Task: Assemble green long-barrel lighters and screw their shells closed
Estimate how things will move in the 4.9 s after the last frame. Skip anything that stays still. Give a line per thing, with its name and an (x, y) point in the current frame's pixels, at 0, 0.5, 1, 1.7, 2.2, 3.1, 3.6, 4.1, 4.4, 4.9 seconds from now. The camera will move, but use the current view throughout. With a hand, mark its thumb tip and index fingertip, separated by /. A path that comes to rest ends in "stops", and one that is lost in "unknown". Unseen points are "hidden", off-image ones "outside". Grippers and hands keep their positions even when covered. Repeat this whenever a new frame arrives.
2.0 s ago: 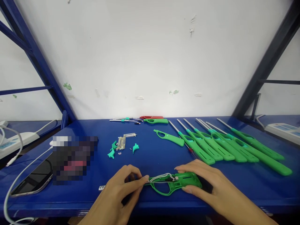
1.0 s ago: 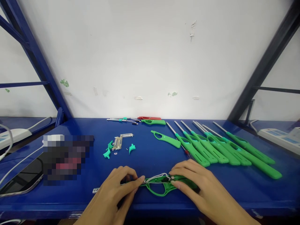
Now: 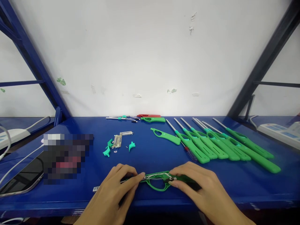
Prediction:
open green lighter with metal barrel: (156, 179) (155, 178) (155, 177) (157, 176) (160, 176) (160, 176) (160, 177) stops
teal plastic trigger: (132, 146) (132, 146) (132, 146) (161, 179) (166, 180) (166, 182) (166, 181) (167, 181) stops
left hand: (133, 182)/(148, 172) (128, 150)/(124, 154) (122, 147)/(122, 154) (148, 176)/(150, 189) (152, 176)/(155, 188) (152, 178)/(155, 191) (153, 178)/(156, 192) stops
right hand: (171, 180)/(168, 179) (170, 179)/(170, 181) (172, 177)/(169, 181) (173, 176)/(172, 182) (171, 182)/(175, 184) (173, 180)/(174, 184) (175, 176)/(174, 181) (174, 179)/(174, 183) (173, 180)/(175, 182) (173, 179)/(178, 183)

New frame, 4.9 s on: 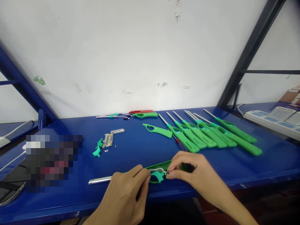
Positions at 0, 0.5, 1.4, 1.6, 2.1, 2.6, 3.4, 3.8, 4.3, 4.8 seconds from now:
open green lighter with metal barrel: (153, 171) (154, 171) (152, 172) (150, 172) (149, 176) stops
left hand: (144, 176)/(149, 187) (145, 173)/(150, 180) (142, 167)/(147, 170) (141, 166)/(145, 170) (141, 171)/(144, 177) (141, 171)/(145, 176) (133, 176)/(143, 177) (136, 180)/(144, 184) (131, 171)/(140, 176) (136, 176)/(148, 172)
right hand: (164, 173)/(168, 176) (162, 179)/(155, 171) (162, 176)/(153, 170) (160, 176)/(152, 170) (160, 176)/(152, 171) (160, 176)/(153, 171) (162, 175)/(157, 170) (163, 172)/(157, 167) (166, 171)/(163, 172) (166, 171)/(163, 176)

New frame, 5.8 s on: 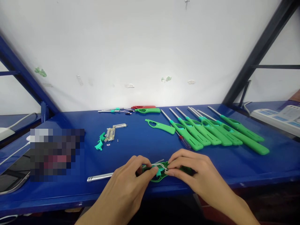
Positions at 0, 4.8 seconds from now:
left hand: (141, 171)/(160, 169) (129, 181)/(123, 202)
right hand: (168, 170)/(168, 174) (168, 166)/(165, 167)

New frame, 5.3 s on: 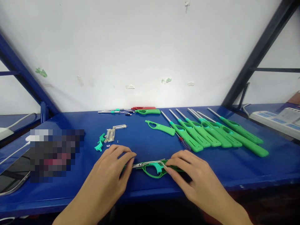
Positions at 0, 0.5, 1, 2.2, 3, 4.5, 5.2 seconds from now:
clear plastic gas tank: (120, 127) (120, 127) (120, 127) (115, 127) (158, 137) (165, 134) (159, 137)
tiny white plastic ring: (108, 146) (108, 146) (108, 146) (108, 146) hidden (146, 140) (145, 142)
left hand: (132, 158)/(137, 156) (111, 146)/(113, 145) (115, 144)/(117, 143) (105, 141)/(108, 142) (106, 144)/(106, 148) (141, 144)/(149, 141) (140, 145)/(147, 145)
right hand: (169, 167)/(165, 169) (170, 166)/(165, 169) (172, 165)/(166, 169) (120, 136)/(116, 128) (157, 137)/(153, 131) (164, 132)/(160, 132) (158, 137)/(154, 139)

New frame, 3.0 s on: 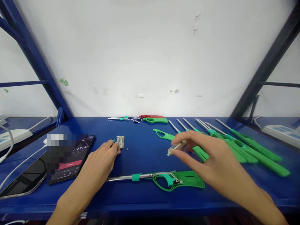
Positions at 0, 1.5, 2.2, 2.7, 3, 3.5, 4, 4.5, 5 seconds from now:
clear plastic gas tank: (178, 148) (180, 144) (175, 147) (172, 151) (171, 154) (168, 157) (169, 162) (174, 144) (190, 136)
tiny white plastic ring: hidden (161, 149) (160, 150) (160, 150) (159, 151) (158, 154) (159, 158) hidden hidden
left hand: (117, 150)/(116, 154) (155, 153)/(163, 151) (154, 153)/(162, 154) (153, 152)/(161, 154) (153, 154)/(157, 160) (150, 154)/(146, 172) (149, 158)/(143, 179) (138, 145)/(143, 142) (122, 141)/(125, 141)
right hand: (172, 146)/(168, 140) (177, 142)/(173, 142) (173, 147)/(168, 149) (168, 151)/(163, 152) (166, 155)/(162, 155) (163, 161)/(164, 162) (163, 166)/(171, 169) (171, 145)/(167, 147) (180, 135)/(182, 140)

